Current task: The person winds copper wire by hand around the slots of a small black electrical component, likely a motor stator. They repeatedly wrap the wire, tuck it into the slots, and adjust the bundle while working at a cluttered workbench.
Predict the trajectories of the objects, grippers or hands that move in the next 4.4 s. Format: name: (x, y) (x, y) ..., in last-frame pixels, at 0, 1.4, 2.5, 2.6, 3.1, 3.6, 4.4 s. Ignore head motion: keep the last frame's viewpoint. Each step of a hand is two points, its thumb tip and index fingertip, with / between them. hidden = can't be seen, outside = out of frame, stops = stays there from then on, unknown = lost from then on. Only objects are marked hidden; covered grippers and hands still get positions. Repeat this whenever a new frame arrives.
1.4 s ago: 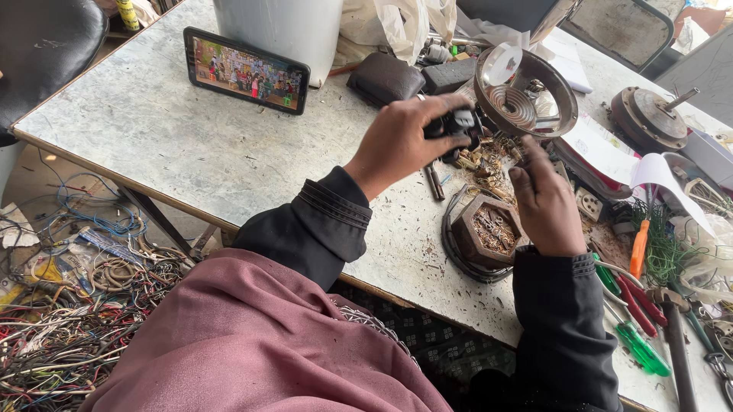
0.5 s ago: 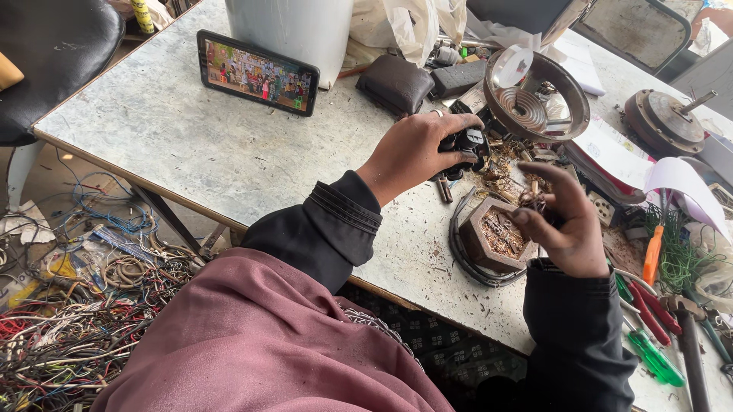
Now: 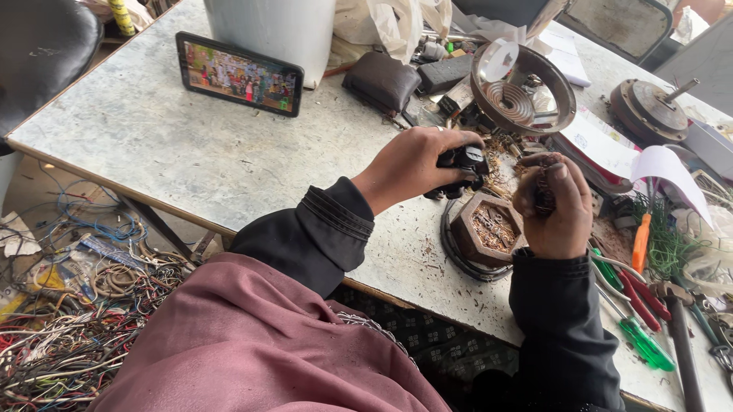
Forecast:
black motor stator: (462, 167) (492, 242) (467, 158) (467, 158) (471, 166) (473, 168) (470, 162)
copper wire bundle: (543, 190) (532, 181) (539, 183) (521, 188) (486, 203) (510, 179) (517, 179)
left hand: (471, 179)/(480, 139) (484, 253)/(520, 235) (475, 172)/(482, 131) (474, 173)/(483, 131) (473, 180)/(486, 136) (476, 185)/(489, 139) (477, 177)/(487, 134)
right hand: (565, 168)/(537, 161) (560, 152)/(542, 166) (508, 182)/(532, 174) (491, 194)/(524, 182) (460, 212)/(492, 193) (496, 177)/(517, 153) (518, 166)/(513, 167)

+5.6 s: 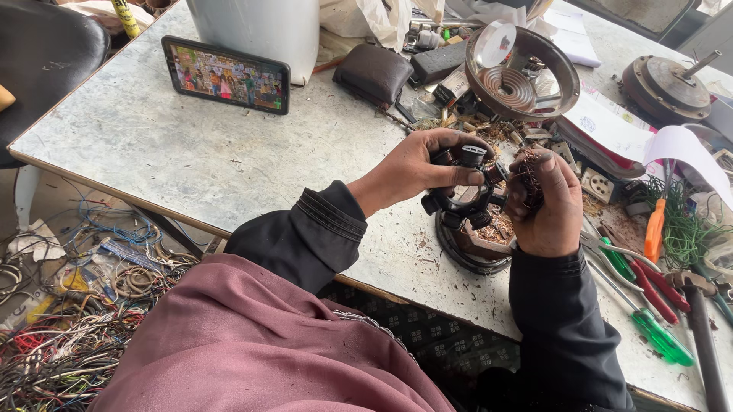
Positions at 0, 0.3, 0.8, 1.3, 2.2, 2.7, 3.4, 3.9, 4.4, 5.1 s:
black motor stator: (463, 180) (464, 174) (464, 164) (490, 206) (461, 164) (455, 162) (461, 178) (481, 198) (473, 209) (437, 116)
copper wire bundle: (528, 180) (528, 179) (529, 183) (531, 180) (518, 191) (518, 171) (509, 179) (531, 173) (527, 177) (533, 182)
left hand: (477, 183)/(484, 156) (475, 160)/(481, 143) (471, 175)/(478, 135) (485, 195)/(514, 180) (458, 180)/(475, 137) (453, 175)/(468, 134) (463, 186)/(475, 151) (474, 213)/(491, 177) (479, 220)/(492, 185) (447, 132)/(441, 89)
right hand: (552, 155)/(526, 163) (554, 159)/(533, 160) (548, 162)/(523, 168) (545, 154)/(531, 162) (504, 197)/(509, 166) (517, 162)/(525, 138) (480, 173)/(510, 163) (505, 158)/(526, 165) (498, 162)/(522, 168) (507, 171)/(517, 176)

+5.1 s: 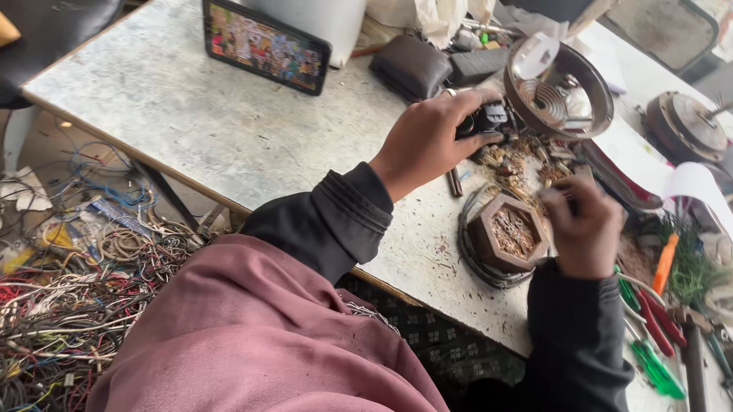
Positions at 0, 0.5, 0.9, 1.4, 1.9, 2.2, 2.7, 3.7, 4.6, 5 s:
black motor stator: (484, 121) (500, 189) (513, 166) (468, 114) (486, 161) (461, 121) (468, 115) (473, 134) (460, 121) (475, 129)
copper wire bundle: (566, 201) (599, 212) (659, 197) (612, 197) (657, 186) (612, 184) (549, 198) (548, 211) (533, 211) (579, 175)
left hand: (491, 139)/(495, 95) (495, 178)/(523, 165) (516, 186)/(532, 147) (480, 125)/(476, 88) (478, 176)/(498, 138) (467, 138)/(474, 96) (469, 134)/(485, 87) (467, 151)/(489, 106) (458, 135)/(470, 95) (471, 146)/(489, 104)
right hand: (542, 188)/(550, 194) (624, 188)/(600, 205) (659, 172)/(648, 200) (655, 177)/(605, 167) (691, 188)/(674, 161) (607, 179)/(612, 165) (537, 196)/(556, 166) (561, 192)/(560, 185) (511, 224)/(549, 158) (575, 177)/(589, 170)

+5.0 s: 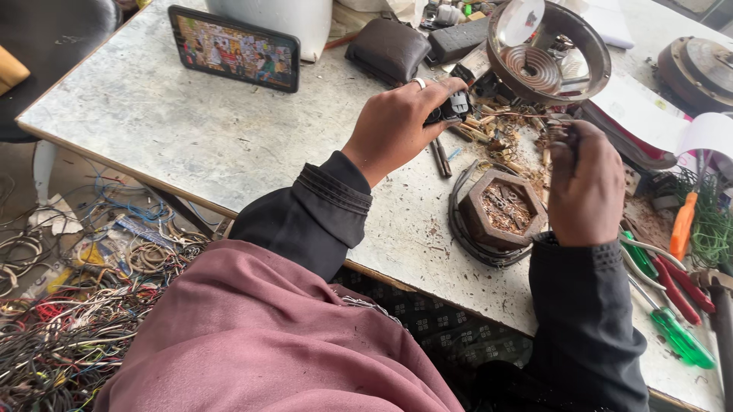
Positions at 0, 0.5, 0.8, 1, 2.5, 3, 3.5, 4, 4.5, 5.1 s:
black motor stator: (450, 106) (471, 131) (459, 114) (462, 124) (443, 93) (491, 195) (508, 244) (498, 184) (468, 135) (469, 132)
copper wire bundle: (564, 140) (576, 143) (511, 192) (476, 214) (487, 221) (651, 163) (648, 165) (632, 144) (519, 172) (542, 149)
left hand: (449, 125)/(459, 79) (464, 151)/(482, 104) (451, 135)/(469, 84) (459, 144)/(474, 100) (449, 110)/(455, 62) (486, 186)/(508, 179) (504, 242)/(544, 236) (501, 197)/(520, 159) (473, 154)/(486, 104) (472, 154)/(485, 104)
right hand: (559, 143)/(574, 134) (573, 129)/(579, 133) (489, 180)/(491, 178) (448, 230)/(459, 208) (475, 237)/(478, 209) (655, 159)/(659, 151) (679, 157)/(650, 159) (644, 152)/(642, 142) (511, 179)/(535, 144) (521, 159)/(559, 142)

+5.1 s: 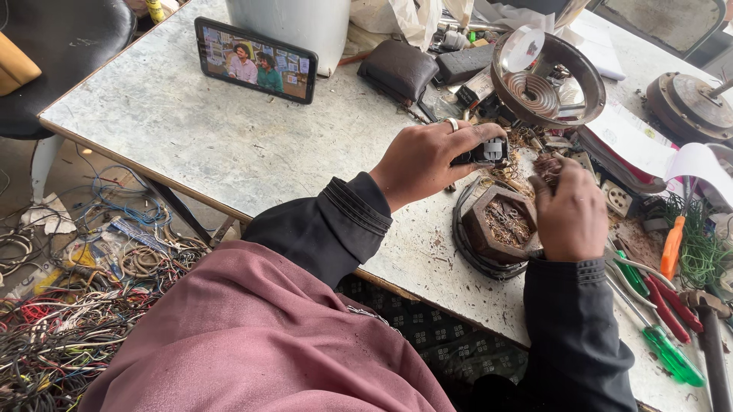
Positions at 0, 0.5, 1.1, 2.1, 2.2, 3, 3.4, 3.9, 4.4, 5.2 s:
black motor stator: (483, 150) (481, 148) (477, 156) (479, 154) (486, 185) (481, 157) (480, 161) (476, 150) (474, 156) (489, 198)
copper wire bundle: (550, 169) (578, 174) (549, 216) (605, 181) (621, 182) (490, 218) (504, 198) (541, 173) (546, 171) (540, 188)
left hand: (486, 170)/(501, 125) (488, 165)/(499, 121) (478, 173)/(492, 128) (481, 171)/(493, 135) (490, 196)/(507, 164) (476, 175)/(494, 129) (476, 177)/(493, 134) (478, 162)/(486, 124) (483, 172)/(489, 133) (485, 211)/(507, 173)
right hand: (529, 178)/(566, 164) (580, 180)/(568, 174) (563, 227)/(534, 201) (624, 173)/(600, 176) (655, 178)/(624, 173) (477, 220)/(494, 201) (492, 198)/(509, 171) (525, 176)/(549, 144) (539, 181)/(559, 149) (561, 193)/(548, 167)

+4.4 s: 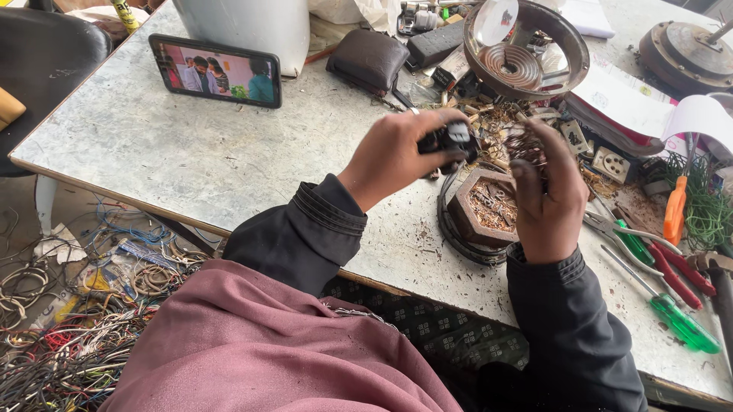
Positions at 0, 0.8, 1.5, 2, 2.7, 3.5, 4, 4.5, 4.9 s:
black motor stator: (451, 141) (473, 182) (479, 189) (480, 185) (482, 218) (476, 180) (459, 153) (452, 151) (449, 148)
copper wire bundle: (526, 149) (523, 166) (528, 159) (548, 155) (550, 178) (572, 119) (535, 131) (538, 127) (544, 141)
left hand: (462, 157)/(464, 116) (470, 196)/(487, 155) (480, 208)/(494, 164) (490, 208)/(501, 160) (483, 217)/(507, 142) (486, 198)/(493, 157) (473, 171)/(471, 133) (458, 168)/(463, 126) (457, 165)/(459, 125)
right hand: (521, 159)/(536, 124) (544, 170)/(530, 143) (545, 157)/(531, 143) (553, 155)/(555, 144) (571, 198)/(558, 168) (566, 127)/(581, 113) (543, 135)/(549, 98) (553, 125)/(570, 115) (513, 136)/(556, 116)

